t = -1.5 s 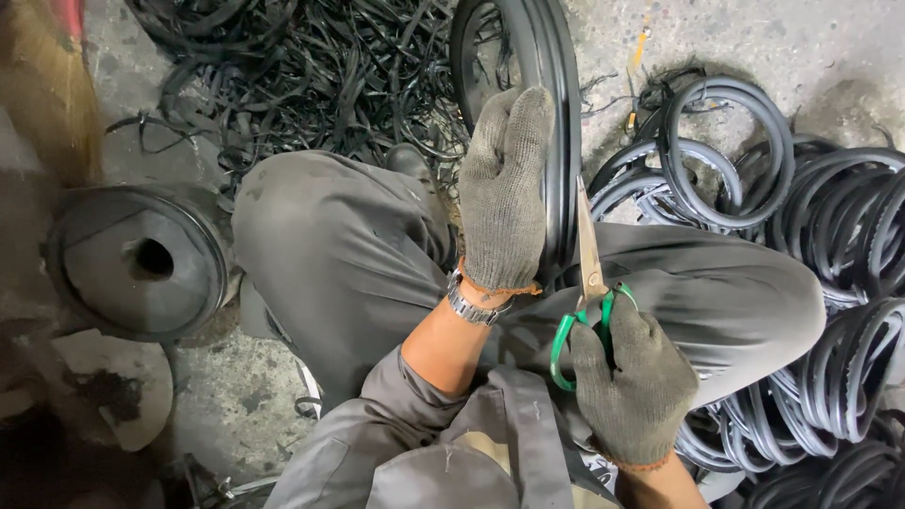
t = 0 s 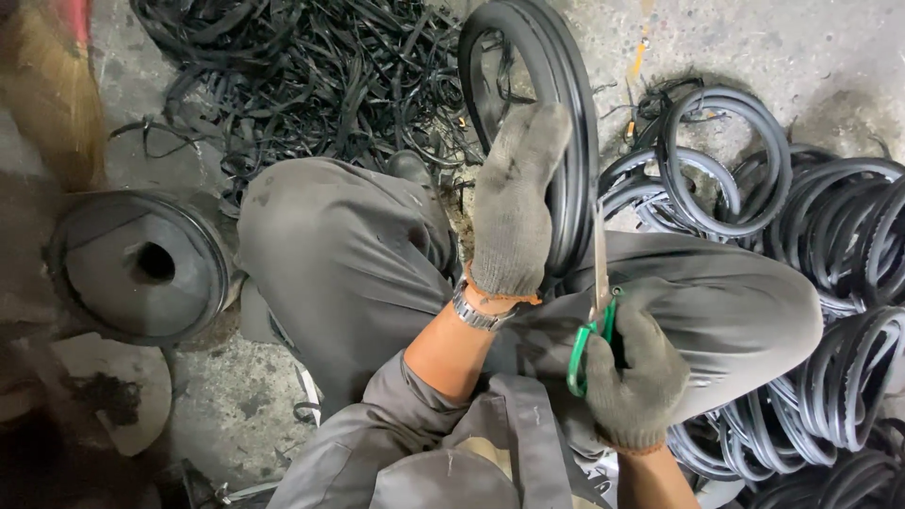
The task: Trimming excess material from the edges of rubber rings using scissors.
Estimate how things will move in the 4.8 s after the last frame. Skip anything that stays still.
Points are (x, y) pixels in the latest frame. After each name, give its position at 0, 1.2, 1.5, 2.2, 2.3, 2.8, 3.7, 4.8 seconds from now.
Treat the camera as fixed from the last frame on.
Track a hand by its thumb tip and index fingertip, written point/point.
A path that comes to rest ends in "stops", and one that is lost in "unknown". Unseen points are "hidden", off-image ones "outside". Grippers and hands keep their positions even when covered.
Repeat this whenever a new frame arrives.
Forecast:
black grooved rubber ring: (537, 130) (534, 124) (534, 125) (554, 132) (549, 129) (523, 125) (515, 123) (522, 126)
green-handled scissors: (600, 303) (589, 293) (591, 289) (650, 274) (626, 287) (605, 275) (623, 281) (630, 261)
left hand: (551, 125)/(567, 102) (537, 139)/(542, 108) (541, 129)/(541, 99) (550, 144)/(553, 117) (546, 147)/(544, 120) (510, 158)/(510, 113) (536, 134)/(539, 123) (551, 146)/(561, 141)
right hand: (601, 333)/(610, 310) (577, 329)/(606, 294) (579, 325)/(606, 291) (644, 305)/(652, 274) (620, 315)/(651, 284) (580, 311)/(636, 280) (612, 310)/(646, 283) (599, 304)/(664, 267)

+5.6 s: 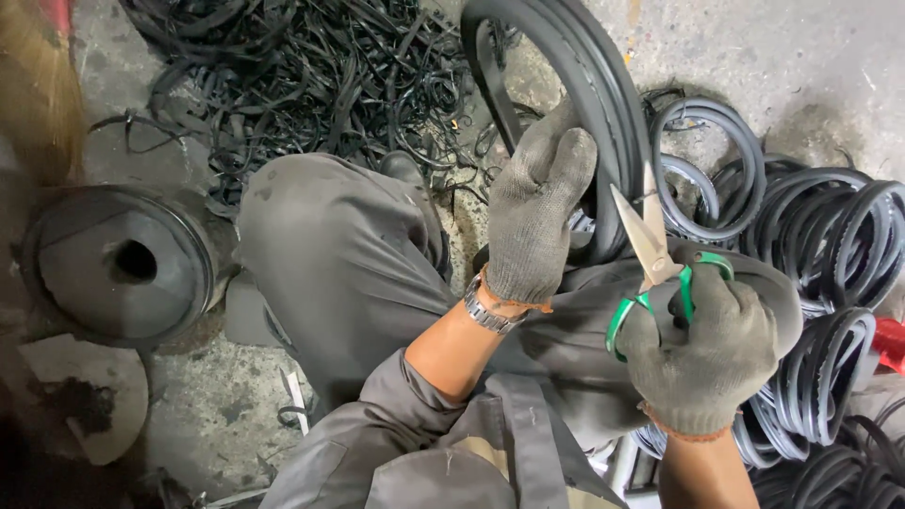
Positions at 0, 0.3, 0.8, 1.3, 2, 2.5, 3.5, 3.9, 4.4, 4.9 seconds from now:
green-handled scissors: (658, 267) (654, 257) (649, 253) (648, 257) (686, 248) (659, 247) (718, 240) (733, 276) (659, 274) (661, 271)
left hand: (583, 143)/(586, 101) (589, 156)/(588, 113) (580, 150)/(580, 104) (588, 146)/(583, 102) (578, 152)/(580, 118) (592, 160)/(593, 128) (605, 159)/(607, 113) (600, 159)/(604, 118) (588, 153)/(591, 115) (588, 150)/(588, 112)
right hand: (644, 303)/(683, 269) (630, 291)/(688, 256) (618, 290)/(690, 252) (614, 295)/(685, 266) (674, 280)/(694, 260) (629, 278)/(686, 249) (721, 269)/(716, 240) (704, 305)/(731, 275) (641, 308)/(690, 279) (636, 295)/(694, 279)

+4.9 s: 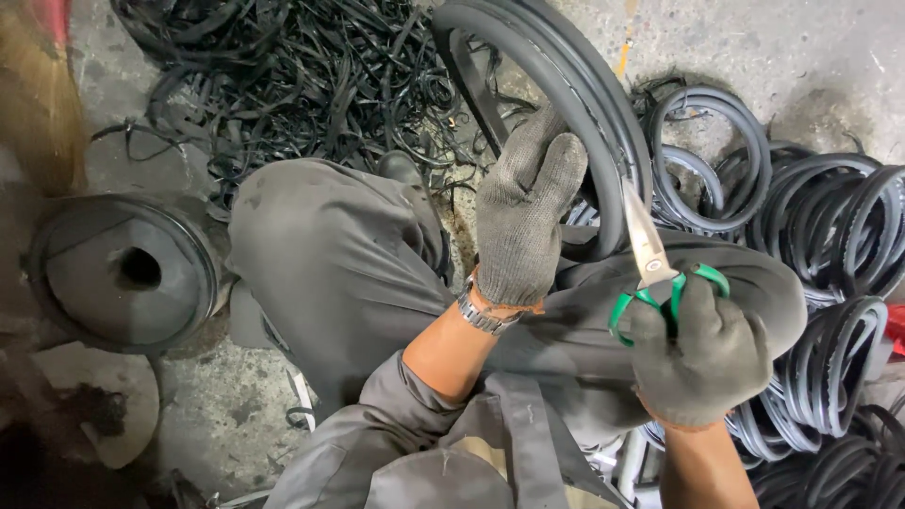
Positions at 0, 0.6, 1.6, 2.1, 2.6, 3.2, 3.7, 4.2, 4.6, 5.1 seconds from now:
black grooved rubber ring: (549, 120) (547, 110) (551, 115) (554, 117) (550, 120) (560, 124) (566, 123) (540, 120) (521, 125) (526, 133)
green-handled scissors: (653, 269) (660, 257) (692, 257) (672, 242) (669, 238) (700, 246) (702, 238) (701, 252) (604, 291) (587, 296)
left hand: (573, 151)/(574, 112) (582, 161)/(583, 127) (587, 159)/(587, 124) (596, 175)/(594, 133) (593, 173)/(589, 136) (608, 185)/(606, 142) (625, 196)/(618, 158) (569, 168)/(578, 123) (511, 127)/(521, 95) (491, 126)/(502, 95)
right hand: (629, 293)/(686, 276) (644, 295)/(694, 259) (675, 294)/(701, 264) (658, 286)/(711, 242) (638, 282)/(708, 253) (692, 288)/(742, 266) (677, 292)/(751, 252) (684, 279)/(696, 260) (605, 321)/(613, 296) (581, 329)/(606, 294)

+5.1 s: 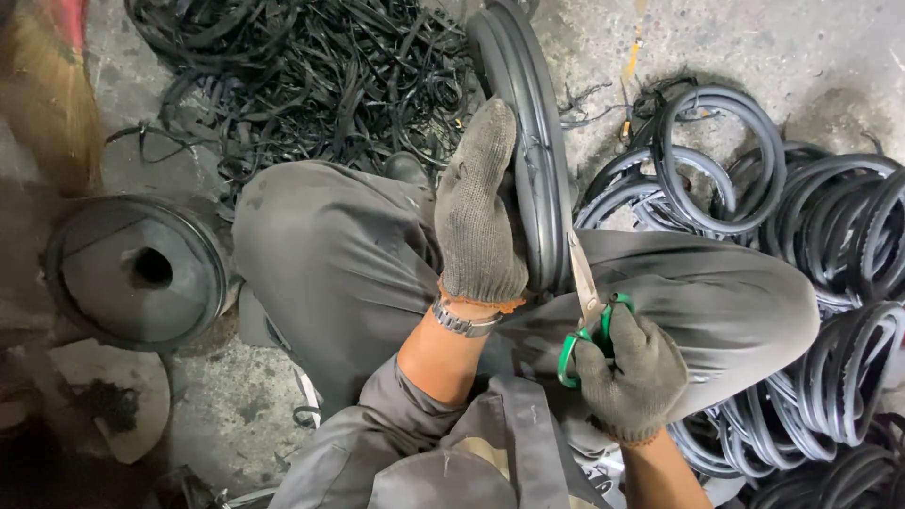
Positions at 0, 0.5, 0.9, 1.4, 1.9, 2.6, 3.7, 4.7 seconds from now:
black grooved rubber ring: (525, 141) (518, 136) (519, 133) (521, 133) (533, 137) (569, 150) (535, 143) (541, 135)
green-handled scissors: (590, 304) (586, 301) (587, 298) (589, 292) (601, 283) (662, 256) (588, 307) (596, 288)
left hand: (488, 136)/(501, 104) (482, 144)/(494, 108) (491, 153)/(498, 113) (494, 145)/(507, 112) (524, 143)/(525, 111) (563, 143)/(577, 126) (512, 137)/(522, 108) (544, 158)/(539, 126)
right hand: (583, 338)/(609, 303) (575, 338)/(611, 298) (579, 338)/(603, 305) (583, 338)/(604, 304) (595, 327)/(613, 298) (666, 282)/(642, 259) (585, 342)/(601, 306) (591, 330)/(605, 306)

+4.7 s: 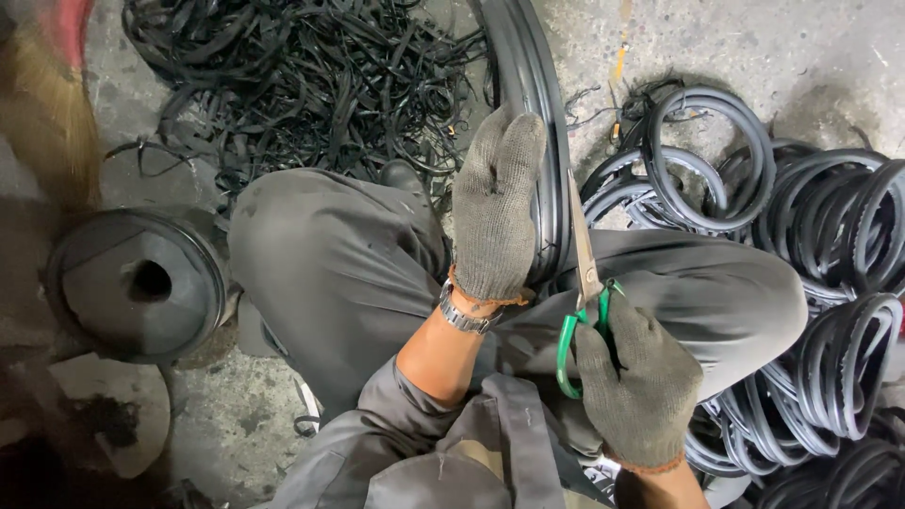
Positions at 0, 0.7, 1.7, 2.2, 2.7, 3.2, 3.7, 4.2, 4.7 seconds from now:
black grooved rubber ring: (530, 130) (540, 144) (527, 133) (547, 143) (524, 146) (527, 140) (523, 131) (524, 131) (546, 141)
green-handled scissors: (590, 283) (610, 277) (577, 298) (638, 254) (595, 301) (585, 296) (584, 284) (588, 278) (651, 225)
left hand: (534, 153)/(528, 121) (529, 134)/(539, 117) (510, 133)/(520, 109) (564, 155)/(572, 152) (515, 139)/(531, 116) (510, 140)/(521, 113) (524, 132)/(538, 110) (531, 134)/(543, 114) (577, 168)/(586, 159)
right hand: (586, 325)/(600, 301) (620, 308)/(618, 279) (577, 337)/(588, 305) (627, 291)/(635, 261) (598, 333)/(606, 313) (585, 330)/(593, 304) (579, 324)/(597, 296) (584, 320)/(600, 295) (639, 258)/(651, 236)

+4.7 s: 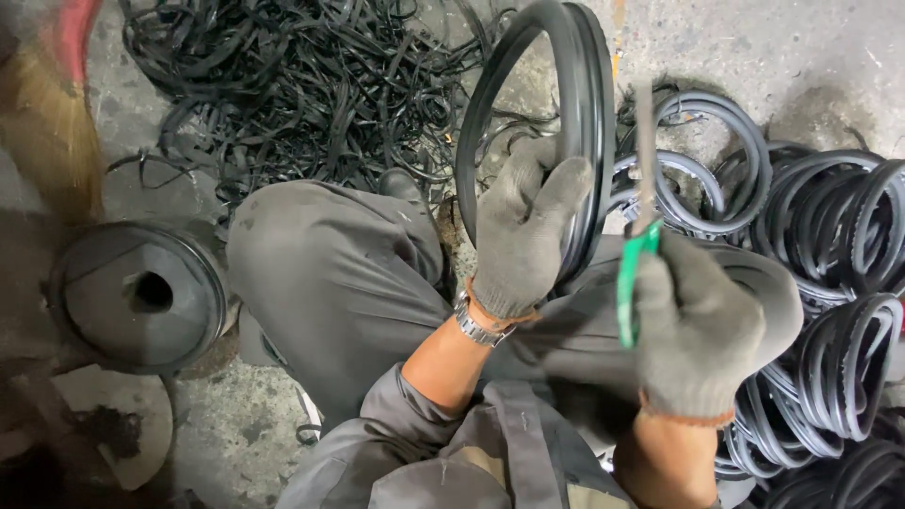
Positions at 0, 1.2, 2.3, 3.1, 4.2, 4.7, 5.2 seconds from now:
black grooved rubber ring: (539, 141) (519, 138) (519, 128) (544, 163) (539, 145) (514, 145) (521, 139)
green-handled scissors: (645, 222) (579, 296) (593, 264) (614, 268) (617, 264) (581, 300) (583, 279)
left hand: (569, 167)/(578, 158) (527, 134)/(538, 113) (541, 143)/(544, 118) (538, 144)/(555, 128) (566, 144)/(576, 138) (516, 137)/(532, 128) (535, 139)/(550, 147)
right hand: (633, 255)/(645, 233) (577, 331)/(588, 302) (586, 305)/(602, 287) (622, 288)/(614, 264) (610, 297)/(625, 270) (583, 333)/(594, 304) (581, 315)/(594, 286)

